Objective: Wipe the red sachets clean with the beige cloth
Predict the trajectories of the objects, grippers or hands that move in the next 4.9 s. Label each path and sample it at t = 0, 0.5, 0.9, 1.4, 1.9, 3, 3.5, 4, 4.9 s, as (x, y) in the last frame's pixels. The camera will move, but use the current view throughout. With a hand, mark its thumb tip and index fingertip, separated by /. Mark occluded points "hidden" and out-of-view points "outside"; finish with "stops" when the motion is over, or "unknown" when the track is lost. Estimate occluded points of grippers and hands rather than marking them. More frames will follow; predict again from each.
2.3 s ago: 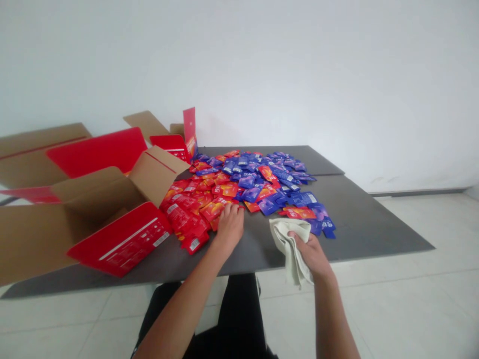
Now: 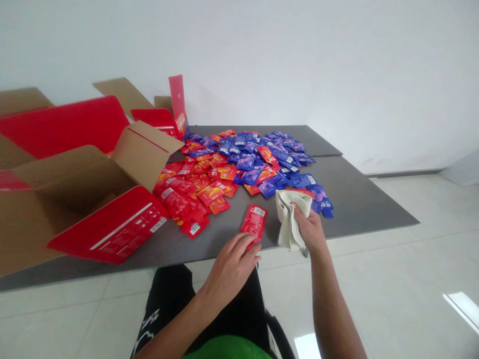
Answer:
beige cloth: (291, 216) (253, 228) (247, 241) (250, 236) (252, 235) (260, 213) (258, 217) (255, 223) (256, 219)
red sachet: (253, 224) (249, 223) (251, 219) (251, 215) (251, 213) (247, 225) (245, 228) stops
left hand: (257, 256)/(263, 245) (252, 260)/(261, 249) (251, 261)/(259, 251) (248, 260)/(257, 249) (247, 259)/(256, 249) (243, 256)/(253, 250) stops
right hand: (291, 205)/(286, 205) (257, 223)/(244, 216) (257, 232)/(242, 224) (258, 229)/(244, 220) (258, 228)/(244, 219) (263, 212)/(251, 201) (264, 215)/(249, 204) (259, 220)/(245, 208) (259, 216)/(247, 205)

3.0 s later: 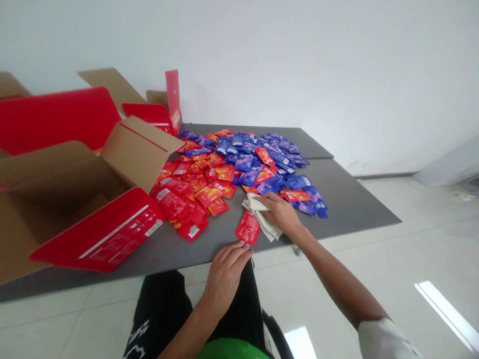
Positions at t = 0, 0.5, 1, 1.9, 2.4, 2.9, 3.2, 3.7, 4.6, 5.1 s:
beige cloth: (260, 214) (258, 219) (256, 225) (257, 220) (252, 223) (251, 227) (259, 213) (255, 216) (244, 240) (263, 216)
red sachet: (249, 227) (248, 231) (245, 234) (248, 232) (245, 236) (243, 236) (248, 227) (248, 230) (252, 219) (249, 228)
right hand: (262, 213)/(251, 203) (263, 217)/(249, 206) (259, 221)/(245, 210) (259, 217)/(247, 207) (255, 220)/(243, 210) (255, 223)/(242, 213) (258, 212)/(248, 202) (256, 211)/(247, 201) (250, 235)/(238, 225) (266, 206)/(258, 196)

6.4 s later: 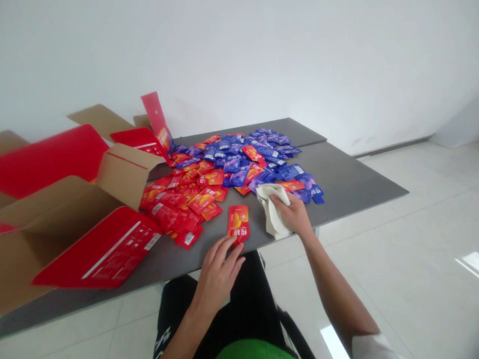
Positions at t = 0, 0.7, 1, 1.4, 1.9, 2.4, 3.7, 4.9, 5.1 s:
beige cloth: (273, 208) (244, 218) (243, 216) (237, 230) (237, 230) (236, 227) (242, 210) (239, 219) (234, 232)
red sachet: (239, 223) (235, 230) (235, 229) (234, 211) (231, 212) (232, 211) (234, 224) (233, 231) (233, 212)
right hand: (272, 198)/(269, 197) (244, 216)/(233, 207) (244, 214)/(233, 206) (239, 226)/(226, 219) (238, 224)/(226, 218) (238, 224)/(225, 218) (242, 205)/(231, 199) (240, 214)/(227, 208) (237, 229)/(225, 223)

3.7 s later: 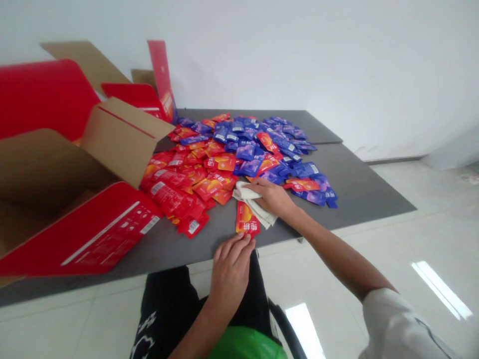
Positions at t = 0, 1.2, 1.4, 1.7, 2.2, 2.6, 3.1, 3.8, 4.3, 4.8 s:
beige cloth: (254, 203) (251, 214) (244, 227) (254, 203) (252, 206) (276, 194) (281, 195) (284, 195) (281, 197) (281, 198)
red sachet: (248, 218) (245, 226) (247, 205) (248, 218) (247, 220) (249, 213) (250, 200) (173, 195) (170, 194) (171, 199)
left hand: (249, 251)/(257, 241) (249, 251)/(257, 243) (248, 252)/(256, 244) (249, 250)/(257, 242) (250, 251)/(257, 242) (263, 229)/(253, 210) (251, 211)/(250, 222) (187, 187)/(189, 198) (173, 199)/(177, 204) (179, 223)/(175, 221)
right hand: (255, 198)/(243, 189) (252, 208)/(239, 199) (248, 224)/(235, 216) (253, 198)/(242, 190) (253, 201)/(242, 193) (278, 188)/(275, 185) (284, 187)/(279, 182) (286, 186)/(283, 182) (281, 189)/(278, 184) (281, 190)/(278, 185)

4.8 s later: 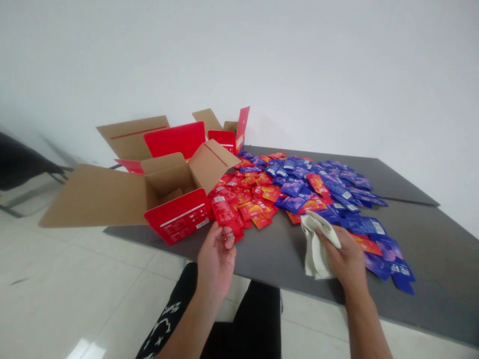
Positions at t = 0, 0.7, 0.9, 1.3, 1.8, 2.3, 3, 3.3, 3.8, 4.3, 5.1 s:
beige cloth: (319, 243) (320, 269) (318, 276) (320, 277) (321, 277) (323, 278) (333, 301) (331, 274) (282, 265) (279, 270) (293, 255)
red sachet: hidden hidden hidden (274, 193) (272, 193) (286, 188) (293, 257) (290, 258) (295, 248) (296, 252) (283, 267)
left hand: (223, 228)/(221, 225) (293, 240)/(291, 248) (287, 218)/(290, 215) (266, 197)/(272, 192) (269, 193)/(271, 196) (282, 190)/(280, 195) (289, 243)/(286, 226) (289, 295)/(296, 277) (273, 295)/(287, 289) (271, 290)/(285, 291) (272, 288)/(286, 290)
right hand: (320, 235)/(318, 229) (317, 252)/(312, 249) (318, 261)/(311, 260) (319, 267)/(310, 264) (319, 266)/(309, 263) (322, 269)/(312, 264) (328, 293)/(318, 285) (327, 260)/(320, 257) (290, 261)/(281, 248) (289, 265)/(278, 249) (298, 256)/(286, 239)

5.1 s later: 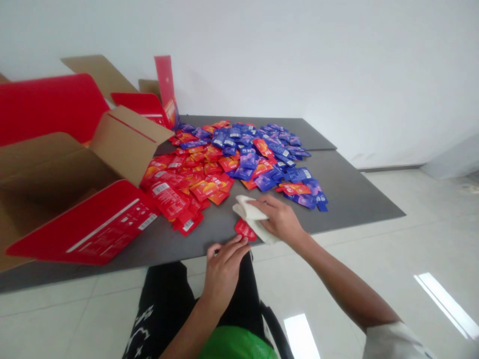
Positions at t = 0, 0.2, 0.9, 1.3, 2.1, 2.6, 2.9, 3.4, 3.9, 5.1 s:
beige cloth: (253, 216) (250, 222) (253, 220) (256, 209) (258, 207) (258, 208) (249, 226) (255, 218) (259, 211) (242, 224)
red sachet: (246, 229) (244, 230) (244, 230) (248, 225) (249, 222) (248, 223) (250, 216) (247, 228) (248, 224) (255, 210)
left hand: (241, 251)/(252, 246) (242, 251)/(252, 247) (241, 251)/(252, 252) (241, 252)/(252, 253) (241, 251)/(251, 254) (240, 251)/(251, 254) (240, 252)/(252, 254) (239, 252)/(252, 255) (238, 252)/(250, 256) (237, 253)/(249, 258)
right hand: (257, 216)/(245, 204) (254, 221)/(243, 211) (258, 220)/(246, 208) (258, 210)/(247, 198) (260, 208)/(249, 197) (259, 210)/(249, 200) (253, 224)/(242, 214) (259, 218)/(248, 207) (262, 213)/(251, 203) (252, 222)/(239, 211)

